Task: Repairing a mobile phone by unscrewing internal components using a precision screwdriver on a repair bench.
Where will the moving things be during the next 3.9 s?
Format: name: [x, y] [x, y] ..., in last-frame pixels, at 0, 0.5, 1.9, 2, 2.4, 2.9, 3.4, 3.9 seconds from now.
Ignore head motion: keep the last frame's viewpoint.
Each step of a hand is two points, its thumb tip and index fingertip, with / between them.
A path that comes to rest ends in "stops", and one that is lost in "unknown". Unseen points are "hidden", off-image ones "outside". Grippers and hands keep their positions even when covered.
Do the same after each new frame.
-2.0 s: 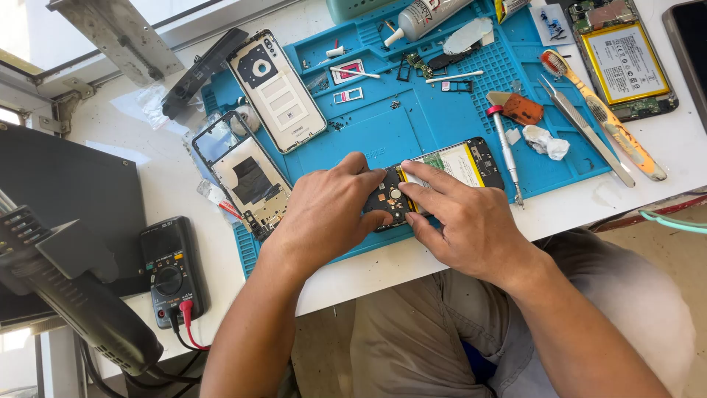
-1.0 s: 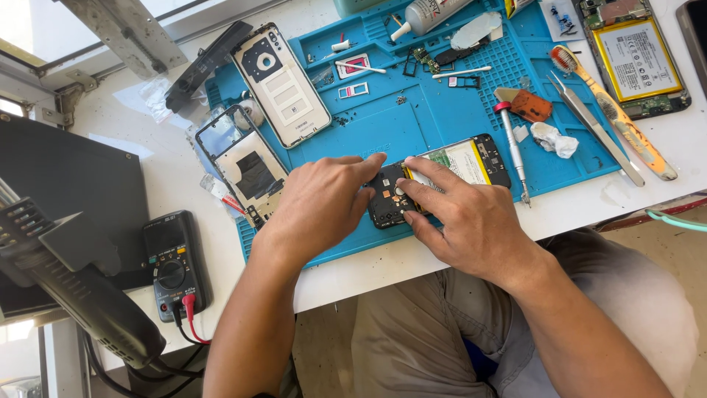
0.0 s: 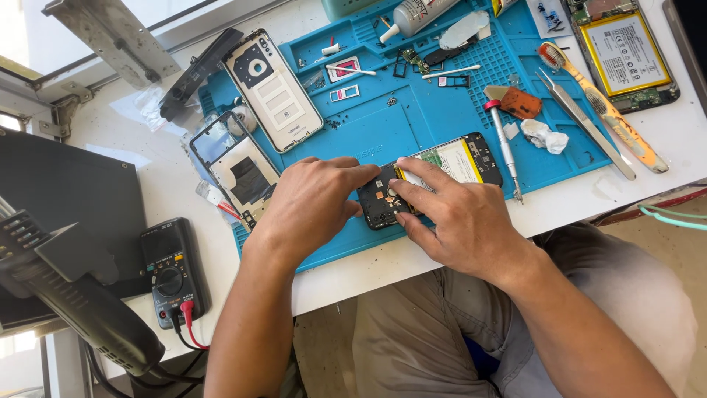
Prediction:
silver precision screwdriver with red cap: [506, 147] [506, 147] [514, 139] [509, 140] [487, 129] [456, 136] [464, 133] [468, 132]
left hand: [358, 213]/[377, 170] [358, 204]/[374, 170] [376, 172]/[371, 172] [374, 169]/[373, 168] [402, 169]/[403, 154] [407, 175]/[409, 167] [413, 181]/[411, 172] [406, 179]/[408, 171]
right hand: [402, 211]/[394, 188] [404, 212]/[395, 188] [509, 130]/[516, 120] [503, 129]/[514, 98] [473, 133]/[517, 71] [444, 142]/[495, 98] [444, 138]/[506, 99] [451, 136]/[513, 96]

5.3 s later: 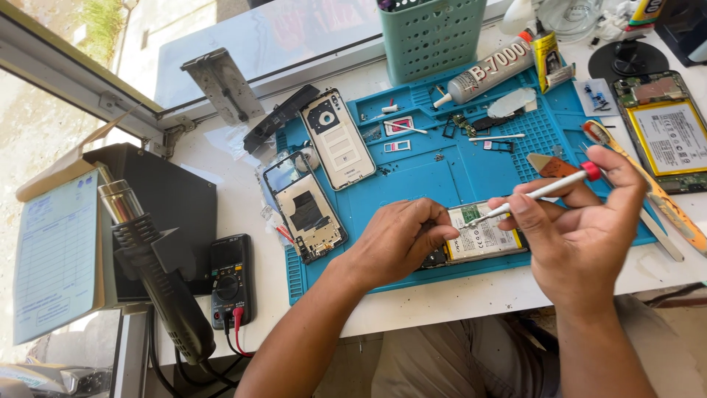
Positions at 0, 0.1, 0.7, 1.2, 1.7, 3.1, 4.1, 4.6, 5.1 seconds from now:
silver precision screwdriver with red cap: [532, 196] [539, 196] [530, 204] [528, 204] [521, 205] [467, 232] [467, 231] [472, 223] [485, 217]
left hand: [453, 233]/[447, 226] [449, 227]/[447, 225] [445, 220]/[446, 224] [442, 214]/[446, 227] [435, 208]/[450, 213] [430, 268]/[434, 223] [443, 257]/[432, 223] [442, 260]/[432, 223] [448, 258]/[442, 244]
right hand: [517, 197]/[586, 159] [523, 196]/[591, 160] [512, 202]/[584, 179] [509, 203]/[580, 186] [507, 204]/[577, 182] [457, 245]/[471, 204] [447, 243]/[471, 205] [455, 237]/[476, 190] [471, 225]/[502, 175]

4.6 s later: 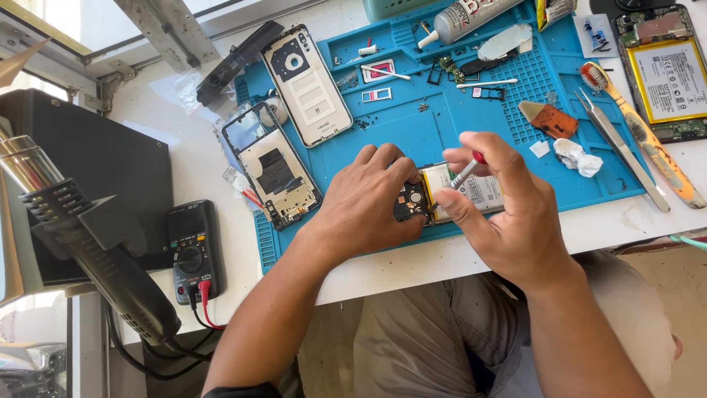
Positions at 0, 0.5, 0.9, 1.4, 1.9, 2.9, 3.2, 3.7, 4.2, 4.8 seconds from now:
silver precision screwdriver with red cap: [460, 179] [474, 171] [503, 162] [504, 162] [514, 160] [477, 168] [464, 169] [445, 178] [443, 176] [448, 169]
left hand: [424, 220]/[414, 181] [430, 218]/[425, 203] [444, 207]/[437, 198] [436, 200]/[438, 200] [426, 194]/[434, 192] [402, 167]/[412, 165] [405, 173]/[408, 170] [406, 175]/[406, 176] [396, 183]/[405, 175] [404, 183]/[409, 175]
right hand: [441, 195]/[465, 141] [458, 181]/[495, 122] [485, 162]/[547, 108] [487, 163]/[544, 111] [499, 158]/[571, 107] [464, 174]/[510, 132] [451, 175]/[489, 130] [424, 192]/[457, 150] [440, 188]/[448, 144] [443, 186]/[456, 134]

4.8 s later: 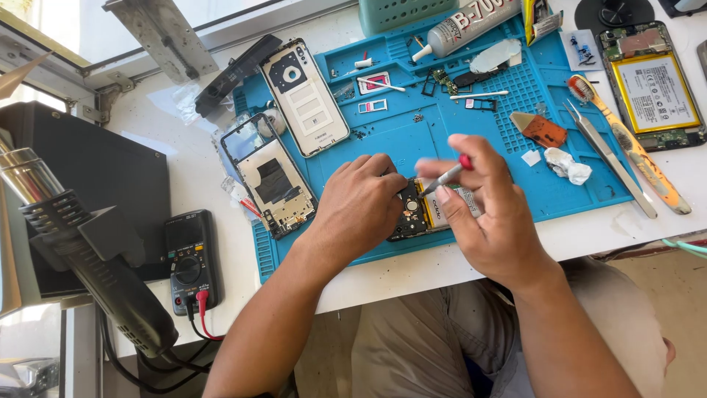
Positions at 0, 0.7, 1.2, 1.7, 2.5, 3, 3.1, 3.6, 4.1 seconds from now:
silver precision screwdriver with red cap: [444, 178] [443, 180] [472, 169] [486, 165] [504, 159] [510, 159] [510, 160] [509, 164] [483, 170]
left hand: [401, 192]/[406, 183] [401, 190]/[401, 188] [417, 202]/[416, 195] [434, 203]/[422, 189] [426, 187]/[426, 188] [420, 183]/[424, 191] [420, 184]/[422, 191] [425, 184]/[427, 186] [399, 159]/[412, 155]
right hand: [440, 195]/[452, 144] [433, 194]/[449, 149] [451, 177]/[503, 128] [463, 168]/[528, 122] [485, 159]/[550, 114] [499, 158]/[567, 116] [495, 159]/[564, 115] [486, 170]/[557, 126] [461, 182]/[506, 133]

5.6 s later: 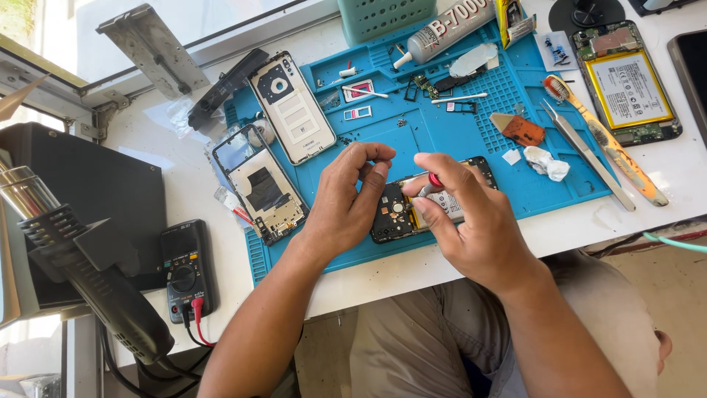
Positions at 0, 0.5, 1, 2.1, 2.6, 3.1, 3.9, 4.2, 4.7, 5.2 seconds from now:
silver precision screwdriver with red cap: [425, 190] [434, 188] [433, 184] [450, 177] [450, 177] [455, 176] [473, 173] [474, 172] [499, 170] [490, 171]
left hand: [383, 164]/[392, 156] [384, 167]/[393, 158] [386, 171]/[396, 160] [406, 199]/[416, 195] [407, 200]/[407, 200] [410, 199]/[406, 201] [410, 192]/[405, 199] [404, 187]/[403, 195] [407, 186]/[409, 189] [407, 187]/[415, 195]
right hand: [421, 202]/[421, 161] [411, 208]/[443, 156] [418, 200]/[433, 150] [425, 192]/[458, 140] [426, 190]/[460, 138] [431, 188]/[466, 139] [451, 175]/[503, 131] [452, 175]/[505, 130] [477, 171]/[542, 130] [467, 174]/[533, 134]

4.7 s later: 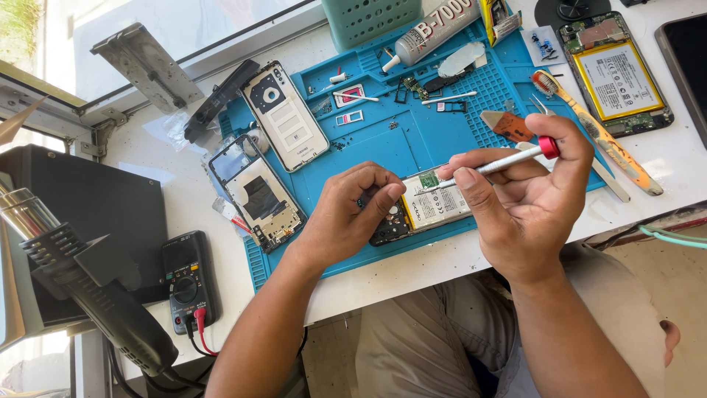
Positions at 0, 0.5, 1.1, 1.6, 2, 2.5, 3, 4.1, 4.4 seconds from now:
silver precision screwdriver with red cap: [485, 170] [476, 172] [475, 172] [471, 169] [433, 171] [416, 167] [411, 169] stops
left hand: [398, 190]/[401, 192] [398, 191]/[407, 198] [396, 191]/[406, 198] [393, 190]/[407, 195] [363, 163]/[377, 160] [365, 166]/[378, 158] [366, 167]/[377, 158] [375, 175]/[386, 169] [375, 175]/[387, 173]
right hand: [463, 173]/[524, 129] [454, 176]/[516, 134] [451, 175]/[512, 134] [451, 171]/[509, 132] [419, 181]/[448, 141] [401, 179]/[424, 137] [399, 178]/[419, 139] [388, 176]/[416, 131] [390, 173]/[416, 137]

